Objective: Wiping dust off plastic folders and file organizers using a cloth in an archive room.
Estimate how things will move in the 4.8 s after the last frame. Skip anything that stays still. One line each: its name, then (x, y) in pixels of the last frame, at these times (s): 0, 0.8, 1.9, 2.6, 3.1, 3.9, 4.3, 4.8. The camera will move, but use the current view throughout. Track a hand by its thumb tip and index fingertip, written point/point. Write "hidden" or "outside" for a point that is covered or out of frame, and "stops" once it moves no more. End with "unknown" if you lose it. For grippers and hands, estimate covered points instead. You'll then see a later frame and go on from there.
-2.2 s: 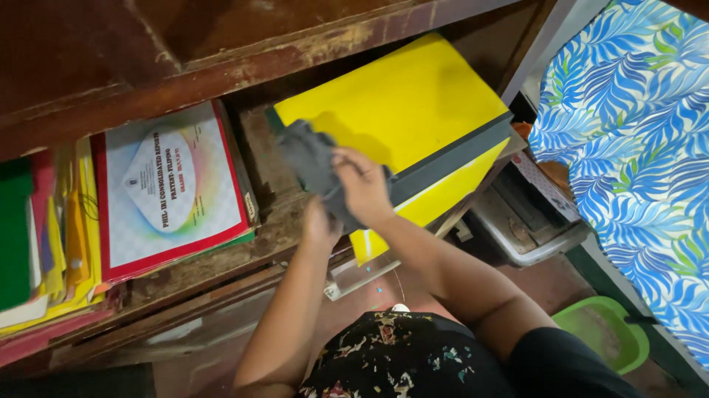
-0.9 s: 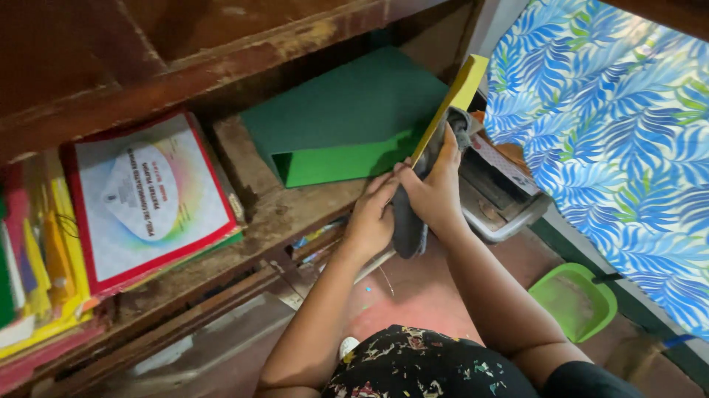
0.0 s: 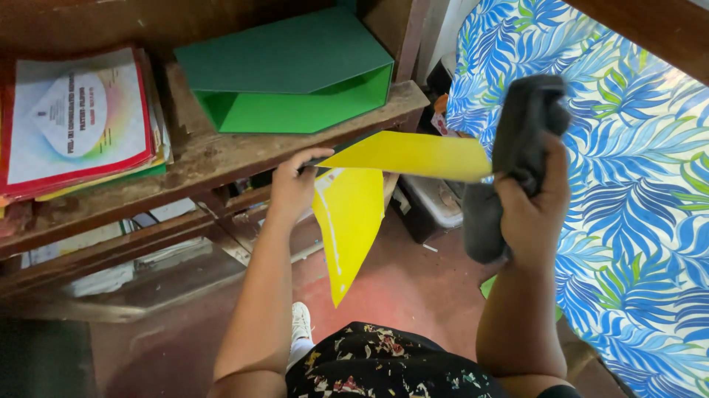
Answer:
gray cloth: (521, 155) (397, 185) (318, 223) (243, 204) (234, 156) (91, 120) outside outside
yellow folder with black spine: (371, 188) (372, 278) (215, 299) (147, 171) (145, 127) outside outside outside
left hand: (314, 167)/(332, 153) (344, 235)/(380, 218) (178, 278)/(173, 274) (119, 247)/(124, 244) (121, 247)/(112, 242) outside outside outside
right hand: (500, 179)/(528, 140) (388, 244)/(397, 172) (301, 245)/(350, 185) (224, 200)/(240, 187) (239, 165)/(250, 145) (93, 139)/(101, 107) outside outside

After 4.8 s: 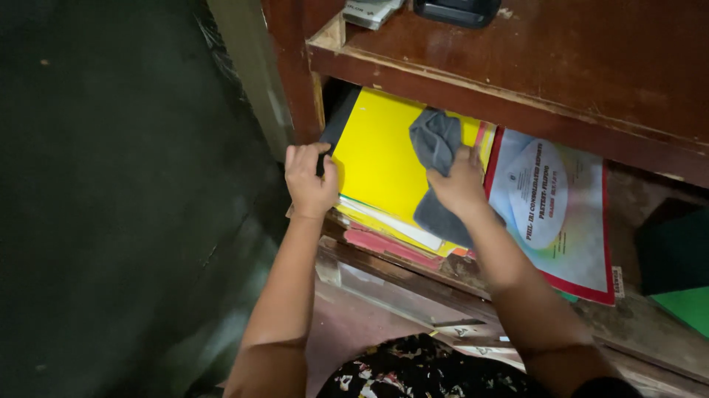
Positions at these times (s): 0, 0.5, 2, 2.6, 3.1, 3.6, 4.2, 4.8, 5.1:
gray cloth: (441, 166) (403, 204) outside outside outside outside outside outside outside
yellow folder with black spine: (399, 155) (404, 145) (497, 180) (497, 180) (497, 180) hidden hidden hidden hidden
green file organizer box: (676, 265) (676, 265) (676, 265) outside outside outside outside outside outside
left hand: (326, 156)/(330, 151) (353, 167)/(341, 141) outside/(692, 383) (670, 298)/(700, 286) (688, 311)/outside outside outside outside outside
right hand: (429, 171)/(458, 152) (405, 231)/(421, 198) outside outside outside outside outside outside outside

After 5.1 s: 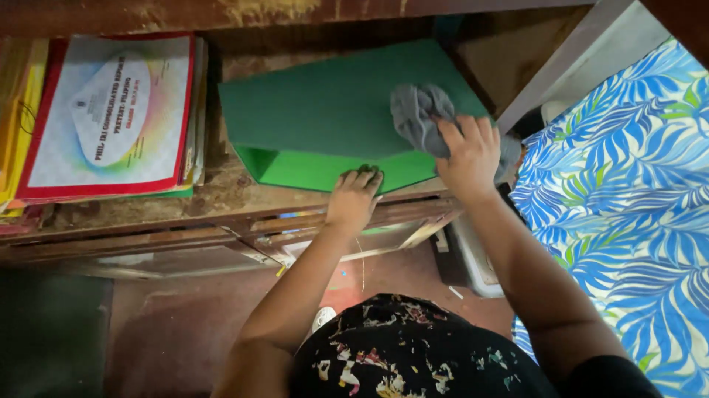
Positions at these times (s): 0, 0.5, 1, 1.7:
gray cloth: (427, 119) (445, 62) (521, 147) (507, 169)
green file organizer box: (343, 116) (376, 122) (399, 116) (389, 109)
left hand: (379, 199)/(381, 177) (369, 170)/(364, 158) (378, 126)/(375, 99) (347, 119)/(322, 109)
right hand: (447, 154)/(440, 124) (469, 104)/(463, 55) (496, 174)/(493, 168) (506, 176)/(510, 175)

